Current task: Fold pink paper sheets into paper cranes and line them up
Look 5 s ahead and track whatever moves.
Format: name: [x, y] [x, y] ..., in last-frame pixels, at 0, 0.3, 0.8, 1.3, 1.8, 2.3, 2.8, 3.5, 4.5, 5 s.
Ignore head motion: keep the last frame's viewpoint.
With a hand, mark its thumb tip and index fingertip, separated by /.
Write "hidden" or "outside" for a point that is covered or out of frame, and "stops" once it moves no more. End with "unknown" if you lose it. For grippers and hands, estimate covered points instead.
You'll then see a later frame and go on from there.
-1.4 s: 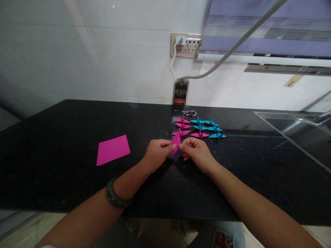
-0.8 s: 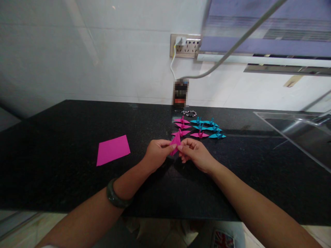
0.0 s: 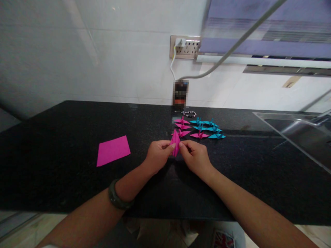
partly folded pink paper crane: [175, 143] [175, 143] [176, 145] [177, 144] [177, 145] [178, 135] [172, 145] stops
left hand: [176, 144]/[180, 147] [176, 144]/[180, 145] [178, 145]/[181, 149] [182, 150]/[182, 149] [182, 151]/[182, 154] [168, 134]/[173, 146] [173, 141]/[174, 143] [177, 146]/[179, 147] [175, 143]/[176, 147] [177, 144]/[175, 145]
right hand: [181, 145]/[179, 150] [181, 143]/[181, 146] [180, 144]/[179, 146] [181, 144]/[181, 147] [181, 144]/[182, 150] [183, 139]/[180, 137] [177, 144]/[177, 143] [180, 146]/[178, 147] [179, 145]/[178, 149] [179, 149]/[178, 155]

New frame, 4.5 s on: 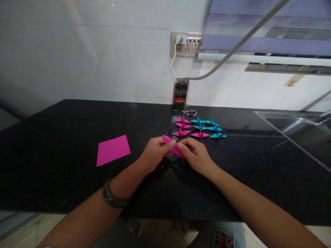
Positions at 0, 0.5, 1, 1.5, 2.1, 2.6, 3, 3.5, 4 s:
left hand: [176, 142]/[176, 146] [178, 144]/[175, 145] [177, 143]/[176, 145] [178, 144]/[178, 145] [175, 144]/[175, 142] [177, 144]/[177, 144] [178, 145]/[176, 144] [179, 148]/[176, 140] [178, 150]/[176, 141]
right hand: [180, 145]/[179, 149] [179, 149]/[179, 155] [180, 148]/[181, 155] [180, 147]/[184, 154] [181, 150]/[179, 143] [180, 152]/[175, 150] [180, 148]/[178, 150] [179, 147]/[179, 145] [178, 152]/[177, 140]

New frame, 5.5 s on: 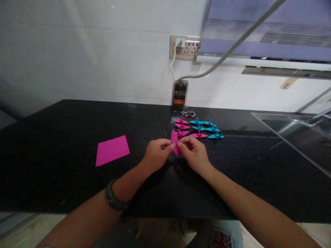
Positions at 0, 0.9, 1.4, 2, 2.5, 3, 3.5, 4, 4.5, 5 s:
left hand: [176, 145]/[176, 149] [174, 146]/[178, 149] [174, 147]/[179, 149] [174, 148]/[179, 148] [174, 145]/[178, 145] [177, 148]/[179, 148] [176, 146]/[177, 144] [176, 145]/[174, 144] [176, 146]/[173, 139] [179, 148]/[179, 153]

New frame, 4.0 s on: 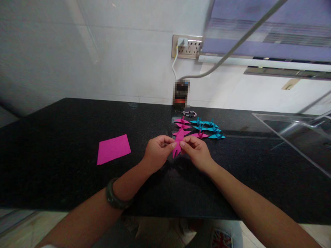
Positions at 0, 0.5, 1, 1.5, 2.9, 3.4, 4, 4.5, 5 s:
partly folded pink paper crane: [178, 143] [178, 144] [179, 147] [174, 144] [170, 141] [171, 142] [178, 151] [178, 144] [179, 146]
left hand: [177, 145]/[175, 143] [177, 145]/[174, 138] [181, 147]/[180, 152] [178, 145]/[174, 149] [173, 139]/[173, 144] [174, 142]/[176, 146] [182, 152]/[176, 156] [179, 147]/[177, 143] [181, 149]/[178, 143]
right hand: [181, 144]/[181, 146] [181, 143]/[181, 145] [180, 144]/[181, 148] [179, 146]/[179, 151] [181, 141]/[180, 152] [176, 149]/[178, 157] [180, 144]/[181, 148] [180, 144]/[180, 142] [182, 147]/[181, 144]

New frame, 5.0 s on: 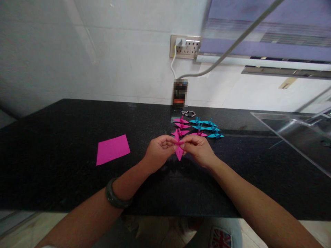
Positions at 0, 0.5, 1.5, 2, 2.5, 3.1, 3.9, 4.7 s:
left hand: [180, 148]/[177, 143] [178, 145]/[175, 140] [178, 142]/[178, 145] [178, 143]/[180, 149] [178, 146]/[176, 143] [177, 143]/[179, 146] [179, 146]/[178, 148] [181, 148]/[179, 154]

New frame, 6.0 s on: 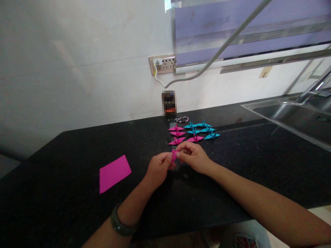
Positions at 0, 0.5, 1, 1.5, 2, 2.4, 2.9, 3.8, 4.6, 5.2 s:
left hand: [174, 155]/[177, 161] [176, 158]/[172, 153] [174, 158]/[173, 156] [173, 156]/[172, 153] [170, 154]/[172, 155] [172, 155]/[173, 157] [171, 153]/[169, 151] [176, 161]/[175, 155] [173, 155]/[171, 157] [171, 155]/[165, 150]
right hand: [176, 155]/[176, 152] [176, 157]/[177, 156] [177, 155]/[175, 156] [175, 155]/[175, 157] [171, 160]/[172, 161] [171, 161]/[180, 167] [175, 156]/[174, 152] [176, 157]/[177, 154] [176, 156]/[178, 158] [177, 159]/[172, 150]

